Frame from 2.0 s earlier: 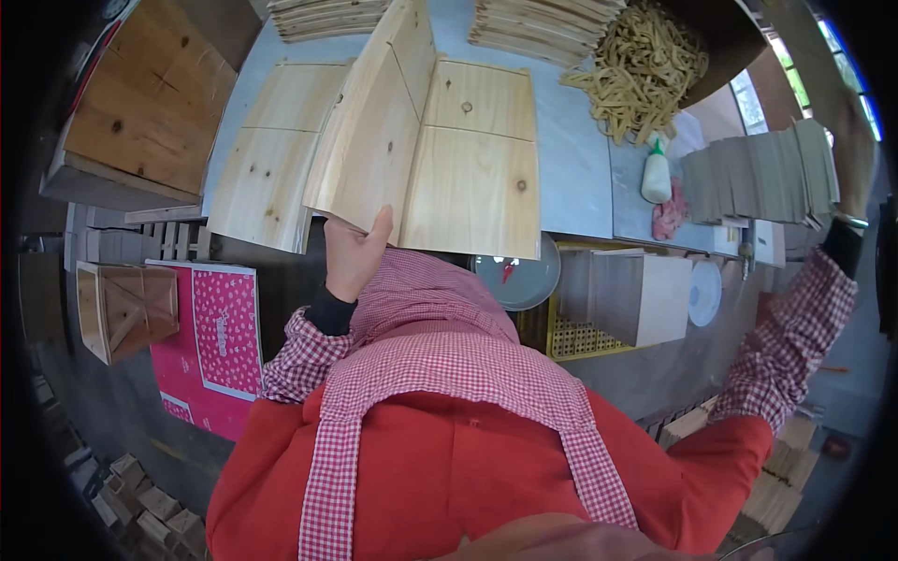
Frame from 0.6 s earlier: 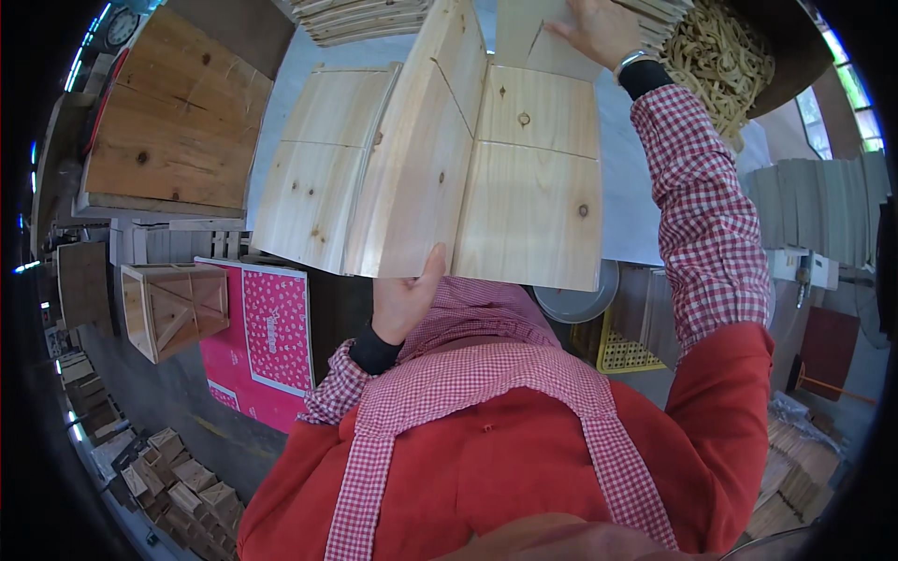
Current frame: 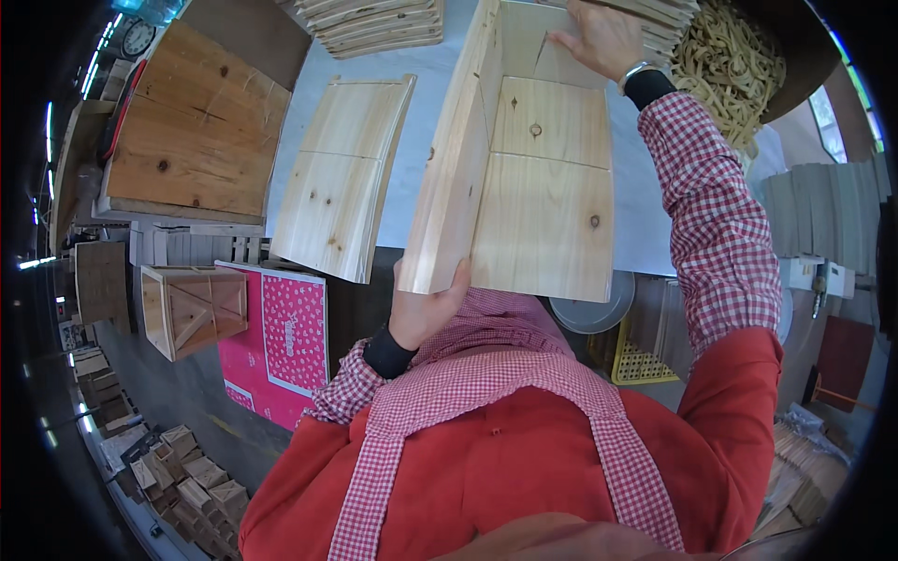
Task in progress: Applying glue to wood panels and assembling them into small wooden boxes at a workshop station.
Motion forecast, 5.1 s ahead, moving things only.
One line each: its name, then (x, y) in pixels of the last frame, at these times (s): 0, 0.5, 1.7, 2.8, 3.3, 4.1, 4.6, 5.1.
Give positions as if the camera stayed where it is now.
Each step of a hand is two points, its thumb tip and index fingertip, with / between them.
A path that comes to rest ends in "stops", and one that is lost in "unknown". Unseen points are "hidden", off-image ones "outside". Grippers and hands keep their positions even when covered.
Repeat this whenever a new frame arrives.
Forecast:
grooved pine side panel: (460, 154) (451, 154) (449, 149) (458, 174) (456, 182) (456, 183) (470, 154) (462, 208)
pale square plywood board: (547, 45) (551, 54) (564, 54) stops
brownish square plywood board: hidden hidden (708, 356) (558, 132) (551, 140) (546, 128) (546, 131) (550, 121)
left hand: (464, 264)/(455, 249) (451, 266)/(441, 241) (668, 328)/(676, 322) (451, 277)/(423, 235) (476, 264)/(450, 284) (471, 264)/(463, 256) (464, 277)/(457, 242) unknown
right hand: (558, 35)/(574, 17) (541, 39)/(564, 28) (728, 351)/(753, 340) (603, 126)/(629, 95) (594, 135)/(617, 99) (584, 115)/(601, 94) (586, 134)/(597, 106) (623, 164)/(651, 109)

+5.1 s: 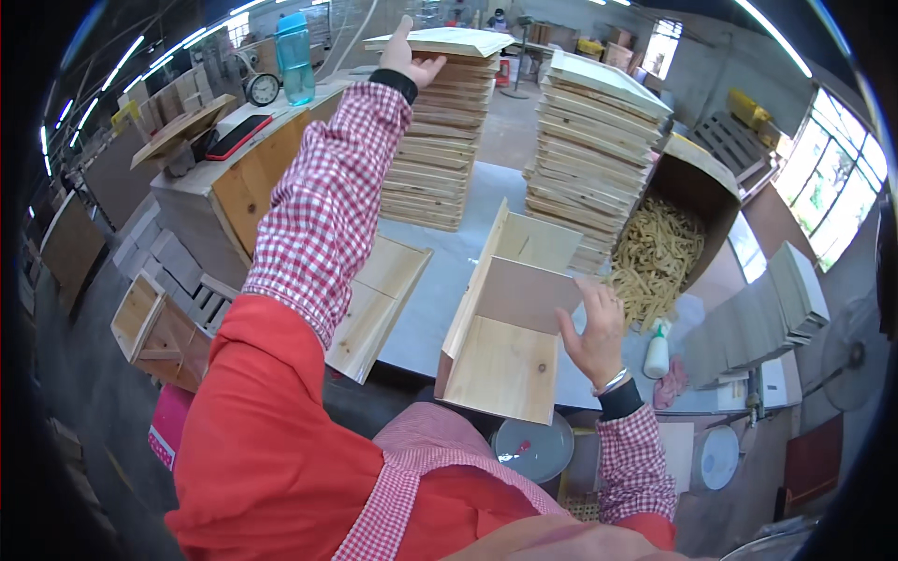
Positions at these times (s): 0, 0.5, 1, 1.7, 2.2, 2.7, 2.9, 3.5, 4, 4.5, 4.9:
grooved pine side panel: (470, 309) (470, 309) (470, 309) (422, 309) (424, 313) (433, 317) (433, 320) (456, 322) (451, 327) (456, 326) (449, 335)
pale square plywood board: (537, 244) (537, 244) (537, 244) (540, 249) (537, 249) (536, 249) (533, 249) (560, 255) stops
framed pine panel with glued edge: (442, 42) (565, 99) (705, 368) (597, 352) (594, 352) (577, 352) (579, 351) (588, 352) (590, 345) (589, 351) (595, 363)
left hand: (405, 29)/(419, 48) (485, 125)/(530, 121) (491, 239)/(513, 231) (504, 202)/(504, 202) (502, 209)/(502, 215) (504, 212)/(501, 219) (505, 213)/(502, 220) (536, 245)/(526, 239) (523, 260)/(519, 254) (477, 234)/(486, 221) (447, 311)/(451, 311)
right hand: (564, 315)/(582, 280) (535, 229)/(582, 172) (670, 416)/(698, 405) (592, 400)/(605, 386) (582, 406)/(588, 398) (569, 413)/(576, 396) (568, 415)/(573, 402) (571, 400)/(576, 398) (573, 398)/(577, 394) (579, 421)/(579, 408) (600, 367)/(600, 350)

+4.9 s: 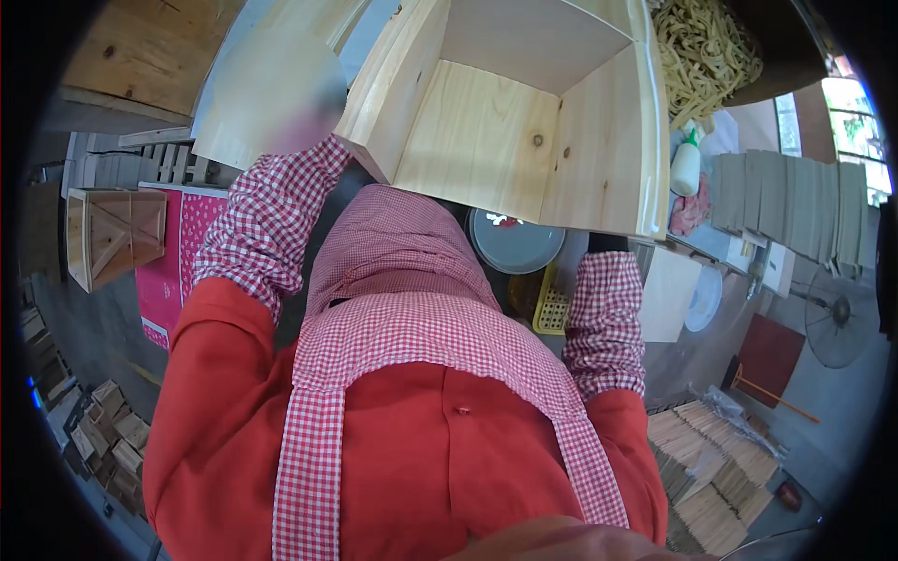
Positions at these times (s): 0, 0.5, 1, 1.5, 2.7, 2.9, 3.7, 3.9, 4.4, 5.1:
grooved pine panel with dark knots: (480, 133) (485, 137) (475, 179) stops
grooved pine side panel: (396, 87) (433, 79) (382, 151) stops
brownish square plywood board: (526, 39) (550, 42) (559, 27) (559, 27) hidden hidden hidden hidden hidden hidden
framed pine panel with glued edge: (606, 140) (627, 152) (625, 115) (591, 206) stops
framed pine panel with two knots: (274, 77) (274, 77) (276, 82) outside (497, 30) (504, 50) (576, 85) (585, 78) (550, 47) (550, 47)
left hand: (405, 56)/(412, 55) (437, 62)/(446, 58) (249, 144)/(257, 139) (256, 134)/(235, 73) (417, 134)/(418, 61) (409, 129)/(413, 61) (355, 118)/(361, 57) (344, 119)/(360, 56) (318, 155)/(321, 56) (245, 91)/(265, 48)
right hand: (623, 154)/(623, 130) (628, 157)/(625, 138) (666, 190)/(671, 180) (660, 355)/(720, 362) (619, 148)/(573, 72) (606, 146)/(560, 76) (611, 201)/(660, 150) (625, 219)/(670, 168) (662, 94)/(668, 81) (743, 27)/(746, 36)

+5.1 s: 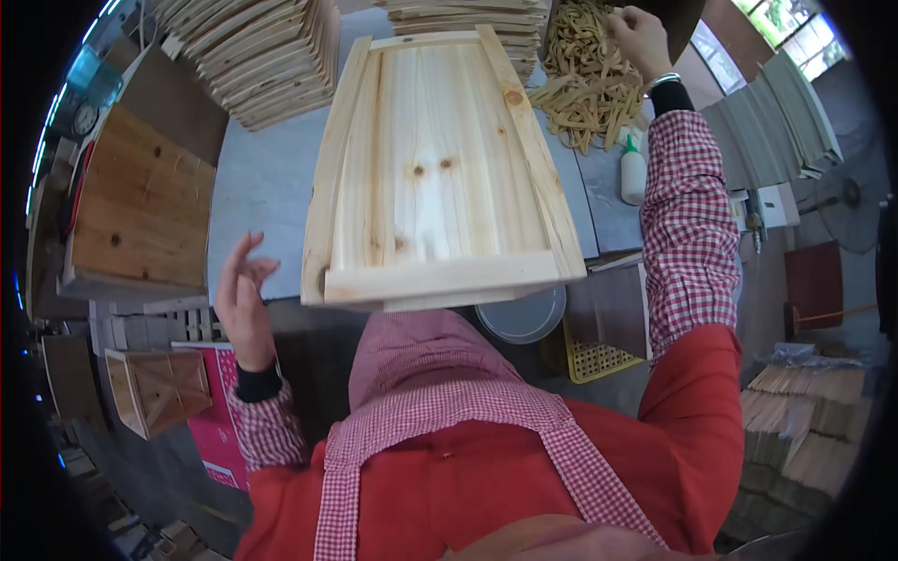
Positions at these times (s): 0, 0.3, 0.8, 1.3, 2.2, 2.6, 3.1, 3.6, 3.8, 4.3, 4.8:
tan rubber band: (606, 28) (618, 20) (368, 308) (416, 226) (448, 180) (382, 211) (441, 145) (408, 189) (380, 188) (431, 125) (431, 125)
left hand: (242, 275)/(244, 234) (213, 245)/(221, 189) (377, 314)/(344, 270) (265, 300)/(239, 300) (356, 310)/(361, 286) (512, 290)/(558, 269) (570, 275)/(582, 256) (366, 297)/(334, 265) (354, 293)/(330, 255) (328, 299)/(316, 254) (315, 299)/(306, 254)
right hand: (616, 14)/(624, 19) outside/(637, 3) (419, 336)/(435, 309) (703, 229)/(692, 231) (548, 254)/(551, 246) (558, 239)/(558, 224) (541, 97)/(546, 97) (464, 145)/(457, 125) (380, 157)/(381, 138) (456, 69)/(479, 68) (559, 161)/(570, 161)

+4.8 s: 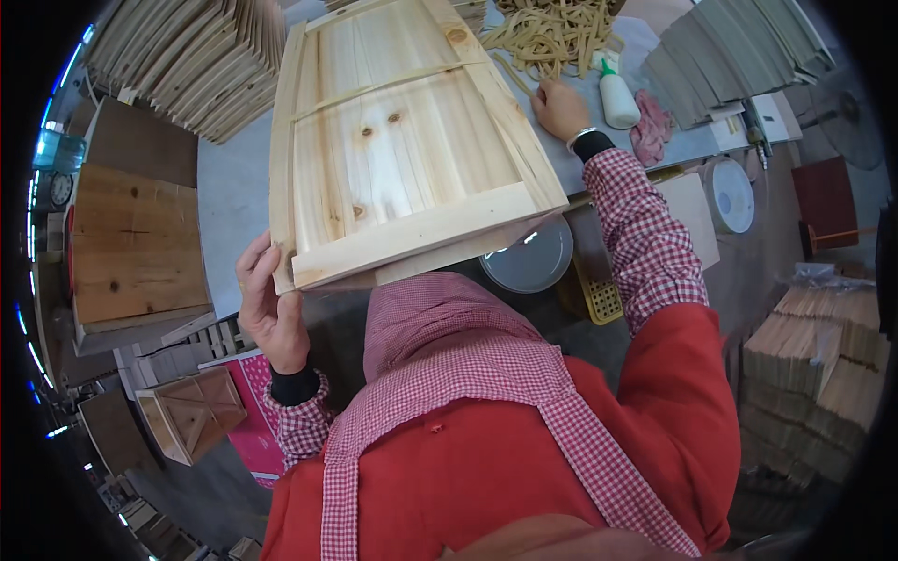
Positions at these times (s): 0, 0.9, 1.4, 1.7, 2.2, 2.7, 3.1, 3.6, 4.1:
grooved pine panel with dark knots: (416, 258) (416, 258) (416, 258) (416, 258) (416, 258) (416, 258) (416, 258) (416, 258) (432, 267)
tan rubber band: (516, 77) (517, 304) (459, 314) (426, 332) (447, 261) (447, 258) (420, 155) (426, 196) (409, 225)
left hand: (296, 288)/(277, 247) (483, 342)/(485, 320) (441, 350)/(427, 343) (377, 378)/(359, 366) (340, 309)/(338, 295) (348, 302)/(359, 276) (345, 295)/(354, 266) (276, 90)/(298, 92) (301, 85)/(322, 94)
right hand: (532, 98)/(544, 96) (509, 337)/(512, 324) (467, 347)/(475, 334) (493, 343)/(494, 332) (577, 213)/(580, 215) (545, 221)/(554, 223) (541, 218)/(543, 214) (500, 28)/(488, 29) (429, 29)/(447, 50)

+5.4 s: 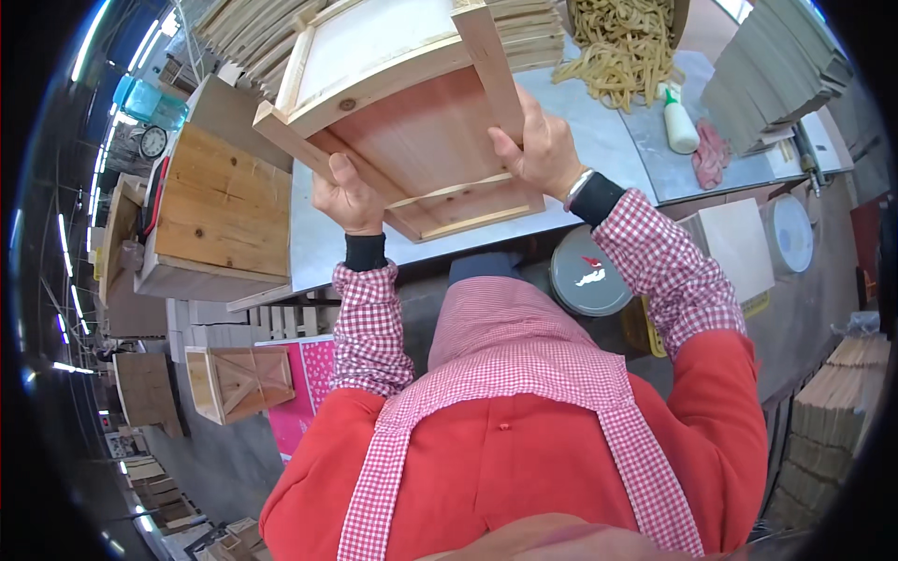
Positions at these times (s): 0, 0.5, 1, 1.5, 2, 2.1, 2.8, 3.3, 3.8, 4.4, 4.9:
grooved pine panel with dark knots: (428, 147) (444, 154) (444, 154) (444, 154) (444, 154) (444, 154) (444, 154) (470, 152) (465, 187) (465, 190) (471, 127)
grooved pine side panel: (344, 175) hidden hidden hidden hidden hidden (359, 152) hidden hidden hidden (344, 163)
pale square plywood board: (372, 42) (348, 44) (348, 44) (348, 44) (348, 44) (348, 44) (348, 44) (328, 52) (396, 67) (399, 79) (351, 64)
tan rubber band: (449, 189) (453, 166) (453, 166) (453, 166) (453, 166) (453, 166) (453, 166) hidden hidden hidden hidden
tan rubber band: hidden hidden (521, 61) (360, 19) outside outside (393, 12) (388, 104) hidden hidden hidden
left hand: (338, 157)/(345, 154) (416, 33)/outside (504, 23)/(502, 5) (296, 100)/(288, 83) (395, 139)/(397, 138) (387, 129)/(392, 139) (304, 89)/(308, 87) (287, 136)/(276, 130) (302, 37)/(328, 38) (307, 41)/(338, 46) (252, 100)/(284, 92)
right hand: (494, 134)/(512, 82) (511, 107)/(514, 124) (516, 18)/(513, 33) (504, 3)/outside (508, 2)/outside (502, 2)/outside outside (557, 7)/(551, 11) outside outside outside/(476, 3)

